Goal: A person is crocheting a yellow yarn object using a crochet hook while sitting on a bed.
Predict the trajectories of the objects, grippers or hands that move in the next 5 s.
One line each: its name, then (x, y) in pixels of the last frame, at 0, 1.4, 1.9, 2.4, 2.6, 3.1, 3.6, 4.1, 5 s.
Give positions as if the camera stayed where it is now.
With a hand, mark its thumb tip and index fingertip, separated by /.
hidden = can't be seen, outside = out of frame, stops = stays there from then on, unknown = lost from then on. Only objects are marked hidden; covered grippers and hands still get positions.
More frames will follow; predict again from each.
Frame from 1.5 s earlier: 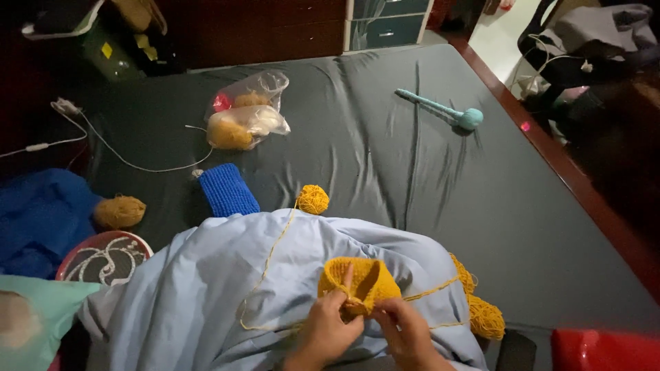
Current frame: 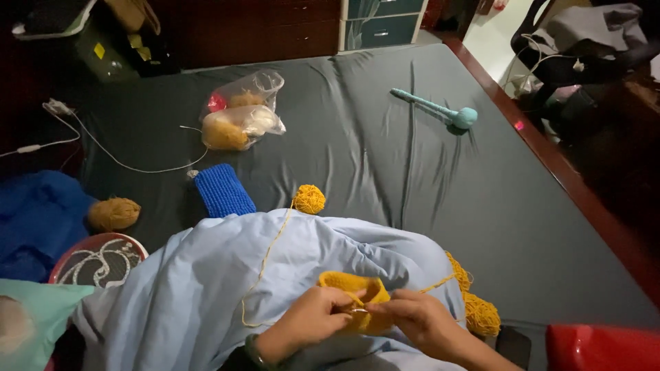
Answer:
yellow crocheted piece: (355, 301) (356, 300) (355, 310) (349, 287) (360, 283) (361, 324) (365, 331) (371, 330) (369, 335)
metal crochet hook: (363, 310) (371, 308) (373, 313) (370, 298) (368, 305) (374, 310) (384, 317) stops
left hand: (349, 318)/(344, 322) (347, 316)/(355, 306) (340, 315)/(359, 285) (354, 311)/(353, 291) (357, 318)/(349, 264) (344, 331)/(349, 310) (346, 335)/(347, 325) (349, 334)/(347, 323) (346, 336)/(342, 319)
right hand: (388, 314)/(369, 307) (382, 316)/(384, 311) (387, 315)/(382, 316) (381, 311)/(370, 301) (375, 313)/(370, 305) (388, 313)/(381, 307) (401, 315)/(395, 313) (396, 314)/(396, 312) (399, 315)/(409, 318)

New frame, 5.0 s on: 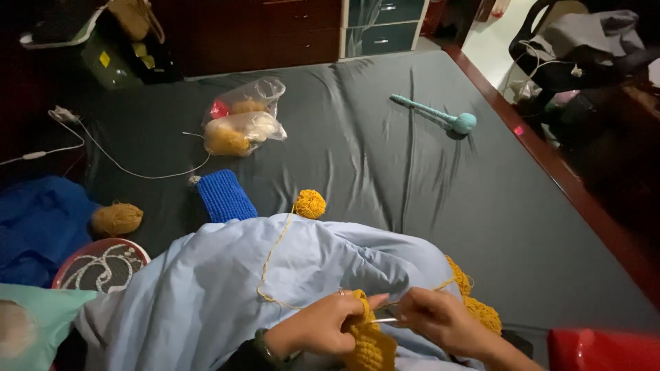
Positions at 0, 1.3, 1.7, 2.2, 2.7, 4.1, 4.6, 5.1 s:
yellow crocheted piece: (368, 338) (353, 297) (345, 283) (355, 307) (349, 287) (350, 303) (348, 308) (351, 310)
metal crochet hook: (388, 321) (363, 311) (365, 307) (368, 302) (365, 302) (355, 299) stops
left hand: (345, 338)/(341, 322) (347, 316)/(341, 319) (352, 309)/(358, 282) (340, 309)/(339, 310) (346, 312)/(357, 278) (311, 332)/(304, 337) (319, 314)/(298, 332) (232, 330)/(296, 276)
right hand: (398, 318)/(408, 321) (394, 320)/(369, 311) (378, 316)/(364, 302) (380, 312)/(377, 307) (379, 318)/(365, 303) (372, 314)/(354, 297) stops

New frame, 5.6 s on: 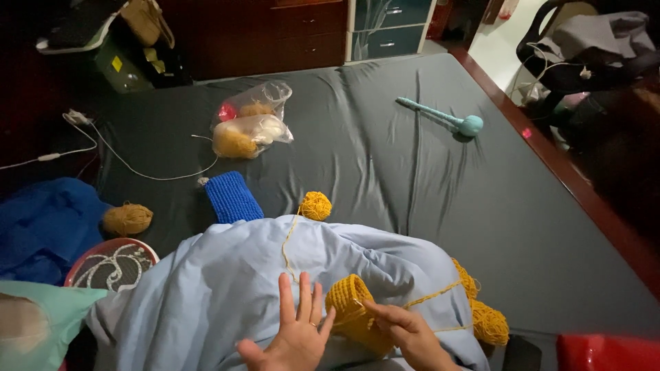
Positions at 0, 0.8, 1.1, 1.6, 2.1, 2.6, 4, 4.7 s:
yellow crocheted piece: (357, 312) (354, 312) (360, 310) (358, 332) (353, 351) (348, 358) (348, 356) (352, 353)
metal crochet hook: (362, 303) (354, 309) (350, 313) (362, 316) (370, 324) (380, 334) (385, 331) (373, 333)
left hand: (247, 336)/(287, 277) (347, 316)/(348, 313) (342, 324)/(346, 320) (351, 320)/(350, 323) (350, 318)/(351, 320) (356, 330)/(358, 331) (358, 354)/(376, 349) (363, 351)/(385, 345)
right hand: (381, 319)/(366, 304) (374, 327)/(358, 309) (373, 332)/(355, 314) (378, 322)/(371, 301) (386, 326)/(380, 317) (398, 333)/(387, 327) (410, 324)/(393, 324) (391, 331)/(373, 321)

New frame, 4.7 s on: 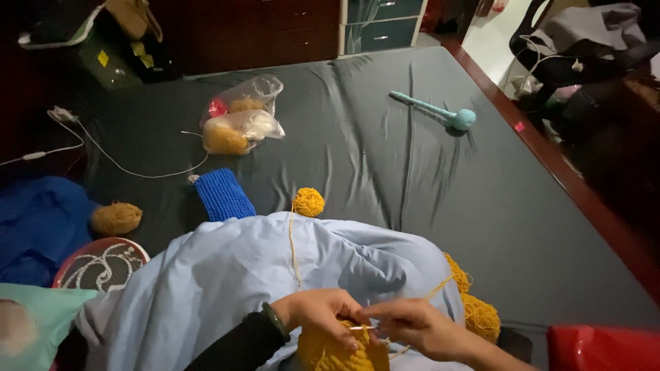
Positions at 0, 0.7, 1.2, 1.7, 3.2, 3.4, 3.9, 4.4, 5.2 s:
yellow crocheted piece: (343, 348) (345, 316) (342, 315) (354, 312) (357, 296) (347, 316) (358, 306) (351, 292) (355, 288)
metal crochet hook: (364, 328) (346, 309) (351, 307) (356, 304) (354, 305) (358, 303) (350, 313) (360, 318) (361, 300)
left hand: (354, 346)/(377, 339) (331, 306)/(333, 313) (319, 333)/(330, 329) (349, 324)/(351, 296) (350, 310)/(340, 276) (338, 313)/(341, 295) (342, 325)/(357, 293) (346, 326)/(337, 275) (353, 317)/(353, 291)
right hand: (382, 326)/(365, 316) (370, 312)/(353, 308) (371, 310)/(355, 307) (375, 309)/(361, 306) (362, 310)/(363, 305) (369, 315)/(369, 306) (382, 332)/(358, 310) (370, 321)/(369, 313) (371, 310)/(379, 307)

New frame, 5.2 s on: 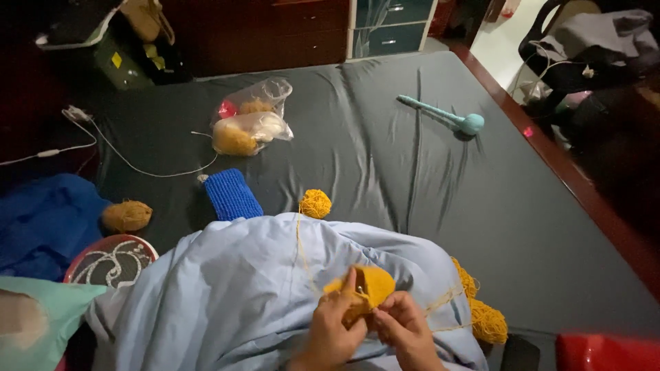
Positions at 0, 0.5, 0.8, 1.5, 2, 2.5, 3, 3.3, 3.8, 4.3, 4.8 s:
yellow crocheted piece: (362, 290) (358, 338) (360, 342) (377, 345) (358, 320) (352, 301) (362, 292) (356, 313) (348, 289) (362, 333) (365, 341)
metal crochet hook: (368, 301) (376, 307) (380, 311) (370, 318) (365, 309) (363, 303) (364, 301) (374, 310) (370, 306) (371, 308) (380, 313)
left hand: (360, 318)/(360, 292) (348, 333)/(337, 313) (347, 339)/(343, 317) (364, 340)/(387, 328) (354, 319)/(359, 316) (351, 314)/(361, 287) (356, 309)/(354, 278) (344, 316)/(356, 300) (363, 321)/(360, 282) (354, 332)/(359, 312) (351, 342)/(346, 324)
right hand: (378, 312)/(386, 309) (386, 315)/(388, 308) (397, 315)/(393, 311) (401, 319)/(380, 313) (391, 313)/(371, 305) (400, 314)/(368, 303) (374, 308)/(373, 306) (390, 315)/(389, 316) (379, 318)/(368, 306) (386, 315)/(382, 309) (401, 314)/(392, 310)

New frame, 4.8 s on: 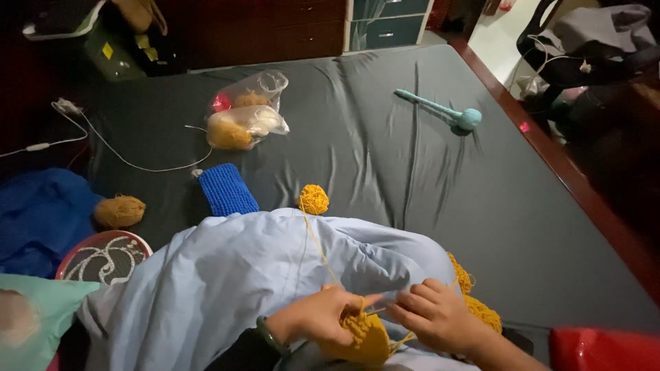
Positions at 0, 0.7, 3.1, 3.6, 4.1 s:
yellow crocheted piece: (361, 338) (361, 299) (274, 159) (328, 283) (350, 283)
metal crochet hook: (376, 310) (356, 302) hidden (331, 278) (360, 276)
left hand: (347, 339)/(342, 322) (344, 317)/(366, 291) unknown
right hand: (397, 311)/(389, 308) (383, 309)/(362, 300) (325, 169)/(279, 142) (359, 283)/(336, 276) (379, 283)/(364, 277)

